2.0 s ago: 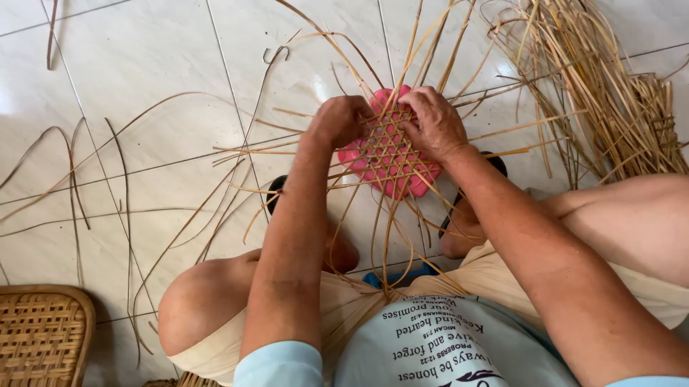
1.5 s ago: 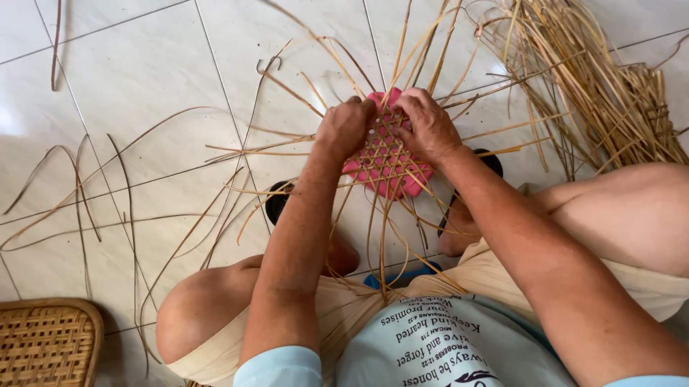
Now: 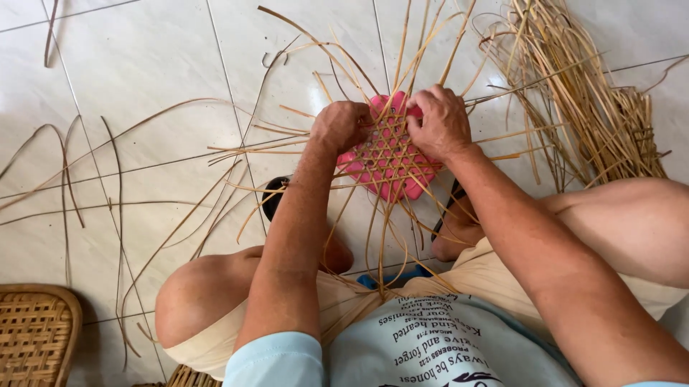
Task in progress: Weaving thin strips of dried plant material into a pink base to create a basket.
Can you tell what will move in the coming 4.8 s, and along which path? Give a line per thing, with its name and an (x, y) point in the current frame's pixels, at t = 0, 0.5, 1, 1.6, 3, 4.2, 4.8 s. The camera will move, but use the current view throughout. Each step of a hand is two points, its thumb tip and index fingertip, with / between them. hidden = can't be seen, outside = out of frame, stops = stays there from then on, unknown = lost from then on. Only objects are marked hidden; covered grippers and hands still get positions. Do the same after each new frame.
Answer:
long thin dried weaving strip: (188, 102) (173, 105) (173, 118) (121, 91) (230, 37) outside (205, 1)
left hand: (364, 134)/(367, 122) (367, 133)/(365, 121) (349, 116)/(348, 104) (261, 122)/(270, 85) (389, 92)/(383, 75) (380, 121)/(383, 113) (373, 113)/(377, 99)
right hand: (408, 121)/(410, 107) (389, 133)/(377, 111) (388, 134)/(377, 122) (397, 131)/(389, 117) (392, 132)/(392, 111) (391, 133)/(390, 113) (391, 133)/(396, 120)

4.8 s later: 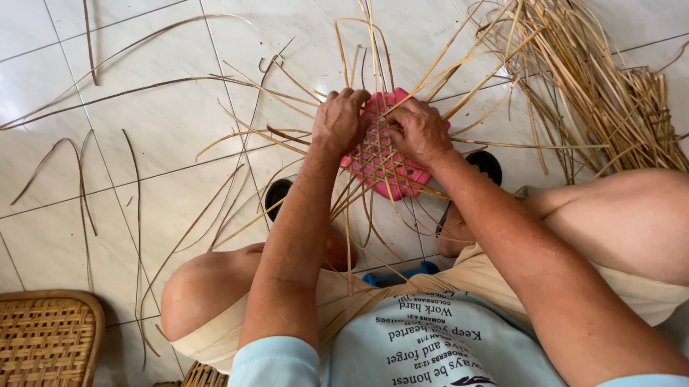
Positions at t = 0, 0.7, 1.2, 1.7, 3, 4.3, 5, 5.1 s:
long thin dried weaving strip: (194, 19) (207, 12) (207, 14) (212, 37) (226, 39) outside (249, 57) (178, 57)
left hand: (366, 116)/(369, 101) (386, 111)/(376, 110) (355, 96)/(351, 101) (383, 93)/(370, 98) (386, 95)/(385, 87) (387, 108)/(383, 110) outside/(161, 16) outside
right hand: (385, 134)/(389, 121) (385, 136)/(392, 118) (384, 134)/(392, 119) (386, 134)/(390, 116) (387, 132)/(390, 118) (390, 134)/(392, 120) (381, 109)/(394, 110) (381, 108)/(393, 113)

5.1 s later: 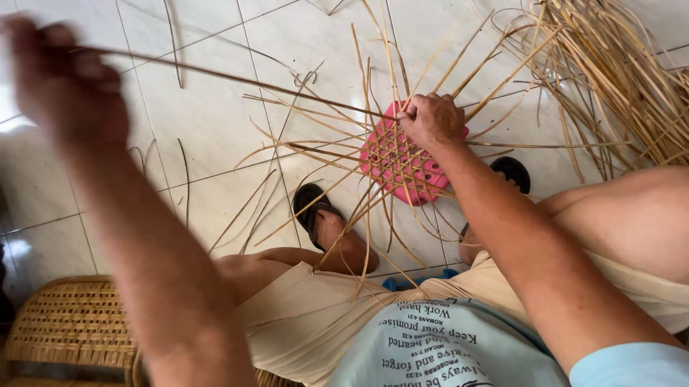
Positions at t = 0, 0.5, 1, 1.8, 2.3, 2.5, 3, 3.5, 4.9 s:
long thin dried weaving strip: (215, 74) (287, 5) (226, 56) (242, 56) (236, 59) (237, 58) (239, 51) (248, 16) (232, 46)
left hand: (18, 19)/(38, 34) (367, 106)/(368, 113) (386, 135)/(392, 116) (390, 111)/(389, 113) (392, 113)/(386, 116) (387, 113)/(388, 116) (378, 89)/(384, 84) (384, 114)/(381, 108) (392, 134)/(393, 118)
right hand: (399, 116)/(411, 120) (402, 123)/(412, 119) (402, 136)/(408, 130) stops

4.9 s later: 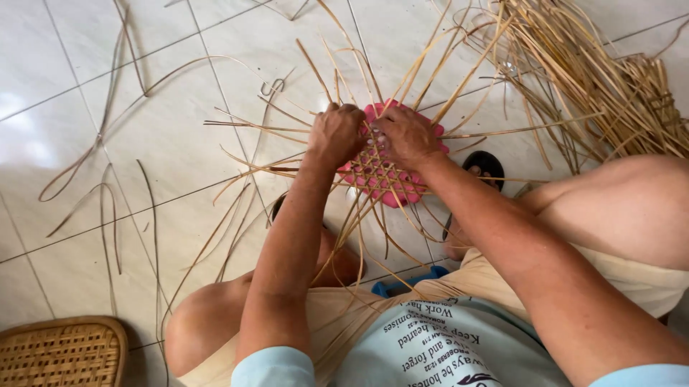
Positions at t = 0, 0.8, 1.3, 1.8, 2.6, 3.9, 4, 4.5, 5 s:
pink base with woven strip lattice: (385, 160) (381, 160) (379, 165) (381, 159) (384, 160) (360, 143) (359, 145) (364, 149) (366, 149)
long thin dried weaving strip: (188, 62) (181, 75) (166, 83) (172, 74) (179, 57) (169, 73) (169, 73) (189, 46) (199, 37)
left hand: (366, 141)/(365, 125) (357, 144)/(359, 128) (358, 149)/(347, 123) (351, 161)/(350, 129) (359, 130)/(352, 121) (387, 205)/(390, 209) (373, 211)/(375, 210) (347, 128)/(357, 115) (346, 113)/(347, 106)
right hand: (380, 141)/(376, 131) (378, 138)/(375, 117) (369, 145)/(361, 125) (377, 141)/(372, 115) (379, 142)/(368, 120) (367, 134)/(372, 111) (363, 132)/(369, 113) (369, 134)/(367, 113) (369, 138)/(364, 108)

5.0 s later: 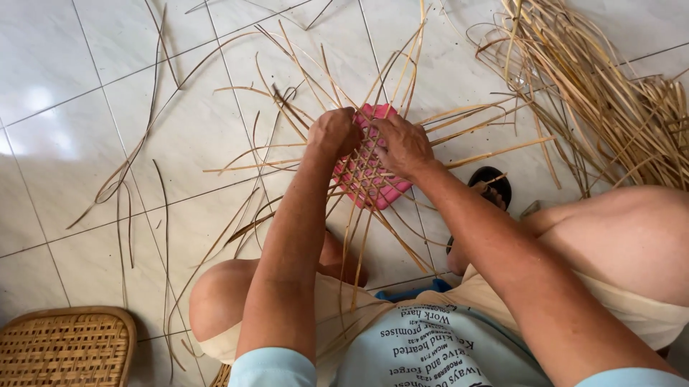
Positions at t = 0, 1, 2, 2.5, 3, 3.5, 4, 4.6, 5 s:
long thin dried weaving strip: (215, 51) (206, 47) (228, 49) (219, 27) (222, 22) (210, 24) (201, 27) (218, 26) (226, 20)
left hand: (354, 127)/(356, 119) (373, 86)/(392, 81) (355, 107)/(366, 106) (348, 103)/(340, 93) (342, 117)/(342, 117) (339, 75)/(341, 68) outside (355, 100)/(360, 97) (343, 108)/(355, 113)

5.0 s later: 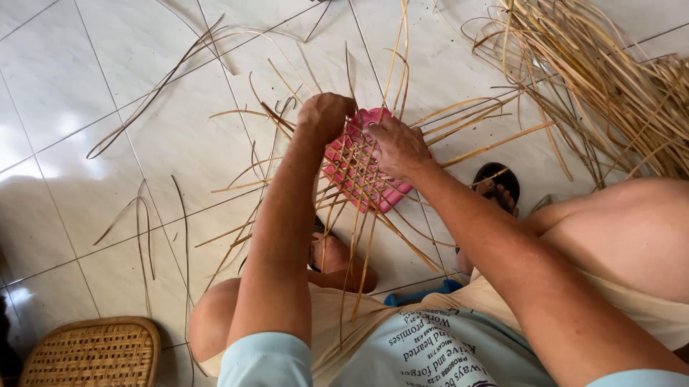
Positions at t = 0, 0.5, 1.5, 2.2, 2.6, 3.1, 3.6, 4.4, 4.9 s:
long thin dried weaving strip: (221, 39) (224, 32) (210, 30) (166, 45) (194, 63) (169, 96) (168, 95) (167, 101) (139, 108)
left hand: (339, 114)/(352, 118) (346, 119)/(344, 119) (343, 119)/(343, 124) (351, 140)/(349, 136) (358, 146)/(352, 136) (359, 139)/(354, 128) (359, 142)/(356, 123) (355, 137)/(357, 127) (358, 133)/(355, 129)
right hand: (375, 153)/(367, 130) (375, 153)/(368, 131) (373, 153)/(366, 130) (376, 150)/(365, 131) (378, 131)/(367, 123) (368, 112)/(359, 115) (370, 112)/(364, 119) (380, 131)/(374, 124) (372, 132)/(377, 130)

